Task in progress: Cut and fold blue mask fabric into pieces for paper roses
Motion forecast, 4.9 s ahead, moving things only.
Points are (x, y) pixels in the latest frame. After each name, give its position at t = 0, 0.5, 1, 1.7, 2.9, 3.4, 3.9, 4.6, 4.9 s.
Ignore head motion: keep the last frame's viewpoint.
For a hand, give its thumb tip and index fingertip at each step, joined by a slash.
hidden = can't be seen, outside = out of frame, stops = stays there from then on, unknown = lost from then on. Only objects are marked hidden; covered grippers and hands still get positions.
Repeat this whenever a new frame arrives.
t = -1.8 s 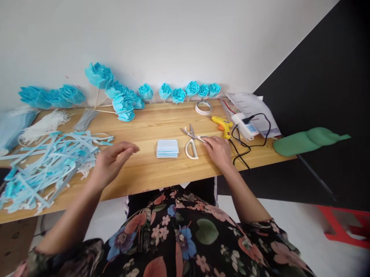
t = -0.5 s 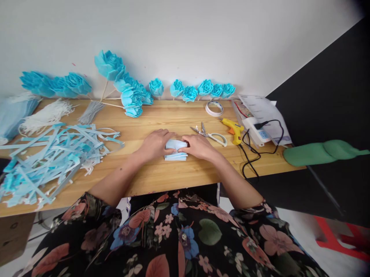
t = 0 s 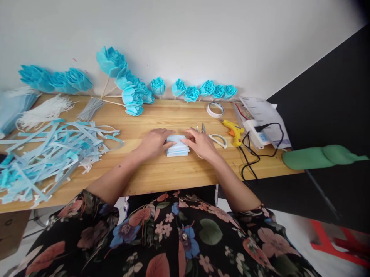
blue and white mask fabric piece: (177, 141) (178, 142) (173, 133) (162, 120) (167, 124) (172, 125) (170, 127) (166, 127) (167, 126)
left hand: (175, 142)/(174, 133) (171, 131)/(174, 128) (174, 135)/(177, 127) (167, 123)/(169, 121) (169, 128)/(169, 119) (168, 124)/(167, 111) (173, 129)/(173, 134) (172, 125)/(170, 133) (172, 126)/(170, 135)
right hand: (183, 140)/(183, 134) (188, 139)/(183, 135) (187, 129)/(183, 124) (174, 126)/(174, 127) (174, 130)/(175, 118) (174, 132)/(178, 110) (172, 134)/(173, 116) (177, 134)/(167, 130) (172, 136)/(170, 138)

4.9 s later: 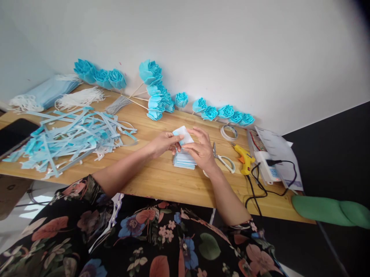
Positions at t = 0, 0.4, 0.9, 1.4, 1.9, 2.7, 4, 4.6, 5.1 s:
blue and white mask fabric piece: (183, 137) (183, 136) (185, 136) (188, 135) (188, 136) (189, 145) (184, 145) (187, 144) (191, 140)
left hand: (187, 137)/(183, 146) (186, 142)/(181, 148) (188, 144)/(183, 148) (185, 139)/(182, 142) (186, 136)/(180, 141) (189, 146)/(183, 152) (188, 139)/(183, 142) (184, 141)/(180, 144) (187, 143)/(183, 147)
right hand: (184, 147)/(182, 148) (188, 143)/(186, 143) (191, 140)/(191, 133) (187, 143)/(188, 133) (188, 143)/(187, 139) (189, 142)/(188, 141) (196, 140)/(188, 134) (185, 145)/(184, 151) (192, 140)/(193, 145)

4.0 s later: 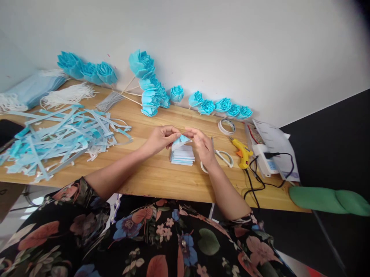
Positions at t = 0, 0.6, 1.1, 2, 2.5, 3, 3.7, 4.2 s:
blue and white mask fabric piece: (181, 141) (183, 140) (187, 136) (184, 136) stops
right hand: (193, 135)/(184, 130) (181, 141)/(181, 147) (189, 135)/(190, 141) (189, 136)/(187, 136) (186, 138)/(186, 141) (186, 137)/(185, 139) (190, 133)/(188, 132) (185, 138)/(186, 124)

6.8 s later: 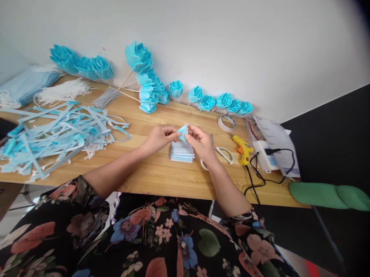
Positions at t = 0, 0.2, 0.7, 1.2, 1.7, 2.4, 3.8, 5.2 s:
right hand: (184, 135)/(182, 124) (184, 135)/(182, 124) (186, 134)/(185, 123) (185, 134)/(184, 124) (184, 135)/(183, 123) (183, 138)/(181, 137) (181, 137)/(181, 128) (188, 133)/(184, 124)

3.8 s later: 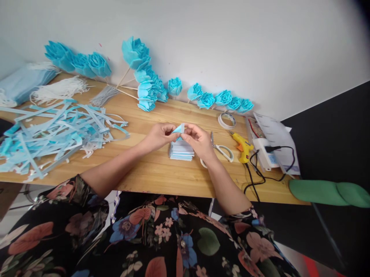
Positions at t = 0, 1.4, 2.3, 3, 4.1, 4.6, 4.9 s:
blue and white mask fabric piece: (179, 131) (180, 133) (181, 139) (178, 132) (180, 130) (180, 131) (180, 134)
right hand: (181, 135)/(180, 126) (187, 131)/(183, 122) (185, 134)/(177, 135) (183, 136)/(178, 133) (182, 134)/(182, 123) (182, 134)/(181, 125) (185, 132)/(185, 134)

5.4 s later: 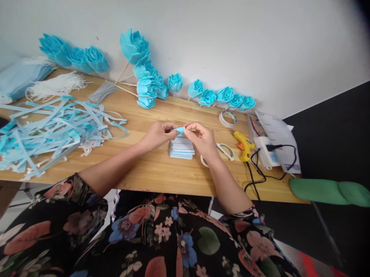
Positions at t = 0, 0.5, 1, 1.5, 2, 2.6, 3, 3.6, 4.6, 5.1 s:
left hand: (179, 133)/(178, 136) (183, 132)/(177, 138) (184, 123)/(177, 134) (185, 128)/(177, 133) (188, 133)/(179, 134) (189, 136)/(179, 139) (188, 137)/(179, 139) (186, 132)/(180, 136) (187, 132)/(180, 135) (184, 126)/(179, 131)
right hand: (184, 131)/(185, 133) (184, 131)/(184, 125) (184, 131)/(183, 122) (183, 132)/(180, 126) (183, 131)/(184, 133) (183, 132)/(182, 131) (185, 131)/(180, 130) (188, 131)/(177, 129) (183, 131)/(186, 132) (184, 130)/(186, 132)

